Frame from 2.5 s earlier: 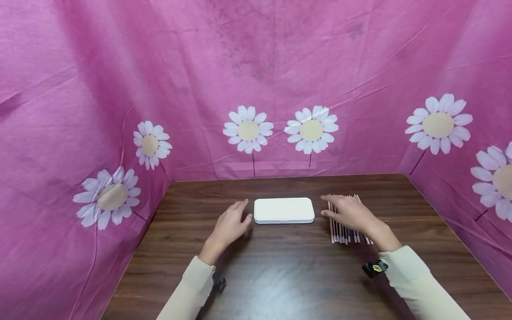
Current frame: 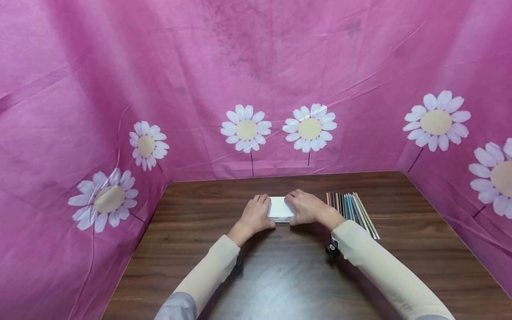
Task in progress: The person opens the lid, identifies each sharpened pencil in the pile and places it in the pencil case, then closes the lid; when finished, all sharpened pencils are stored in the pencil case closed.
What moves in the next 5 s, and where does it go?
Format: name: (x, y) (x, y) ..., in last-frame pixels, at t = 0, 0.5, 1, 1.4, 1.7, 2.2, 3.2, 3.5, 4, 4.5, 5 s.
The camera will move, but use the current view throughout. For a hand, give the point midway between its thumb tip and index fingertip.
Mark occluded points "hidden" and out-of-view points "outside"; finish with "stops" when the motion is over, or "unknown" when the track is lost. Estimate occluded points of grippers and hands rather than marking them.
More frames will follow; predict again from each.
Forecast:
left hand: (277, 214) (267, 209) (265, 212) (264, 213) (264, 214) (265, 217) stops
right hand: (295, 215) (293, 209) (300, 190) (308, 180) (314, 177) (314, 184) (314, 178) (326, 178) (354, 187) (377, 204) (376, 217)

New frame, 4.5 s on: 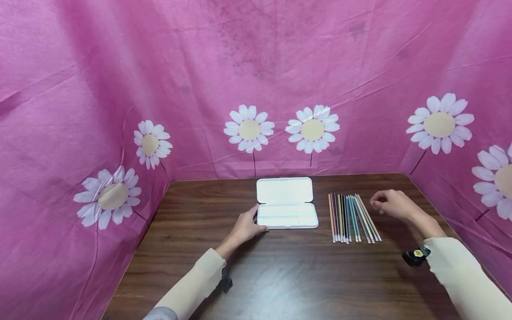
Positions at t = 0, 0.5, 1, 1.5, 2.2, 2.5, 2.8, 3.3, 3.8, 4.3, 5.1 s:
pale yellow pencil: (370, 217) (370, 217) (372, 218) (372, 218) (359, 207) (346, 201) (330, 199) (306, 199) (291, 207) (288, 211) (285, 216)
right hand: (379, 206) (379, 219) (381, 221) (381, 221) (367, 210) (354, 205) (338, 202) (316, 202) (301, 208) (297, 212) (297, 216)

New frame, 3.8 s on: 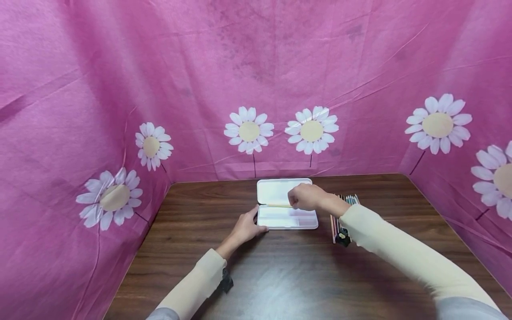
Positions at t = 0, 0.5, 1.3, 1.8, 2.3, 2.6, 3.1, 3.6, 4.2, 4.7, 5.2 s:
pale yellow pencil: (291, 207) (288, 212) (285, 216) stops
right hand: (301, 208) (297, 212) (297, 216) (308, 209) (338, 206) (360, 207) (380, 219) (378, 222) (379, 219) (380, 220) (375, 211)

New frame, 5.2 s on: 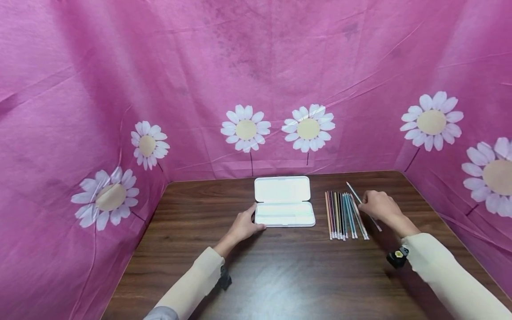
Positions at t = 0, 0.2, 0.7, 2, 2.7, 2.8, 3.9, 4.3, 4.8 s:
pale green pencil: (364, 206) (354, 201) (320, 195) (287, 210) stops
right hand: (371, 208) (362, 203) (329, 198) (294, 210) (292, 213) (293, 212) (342, 203) (370, 212) (373, 221)

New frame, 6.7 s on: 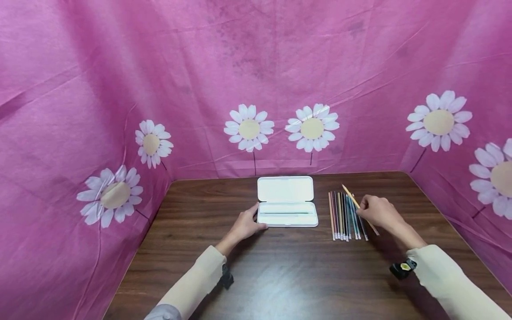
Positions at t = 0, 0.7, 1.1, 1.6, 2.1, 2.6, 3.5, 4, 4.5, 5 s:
golden yellow pencil: (361, 210) (329, 198) (310, 196) (293, 203) (288, 209) stops
right hand: (369, 214) (337, 202) (322, 200) (304, 204) (297, 209) (296, 210) (309, 202) (340, 202) (371, 214) (373, 221)

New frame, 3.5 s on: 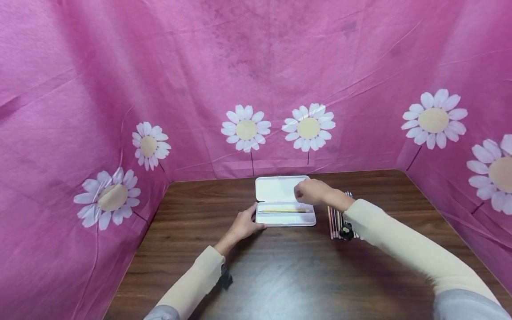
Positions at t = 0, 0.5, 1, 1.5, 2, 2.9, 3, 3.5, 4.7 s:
teal blue pencil: (357, 216) (357, 216) (357, 216) (361, 216) (363, 216) (355, 207) (351, 205) (335, 198) (295, 200)
right hand: (306, 201) (337, 201) (368, 213) (370, 219) (371, 219) (363, 211) (359, 208) (344, 202) (303, 202)

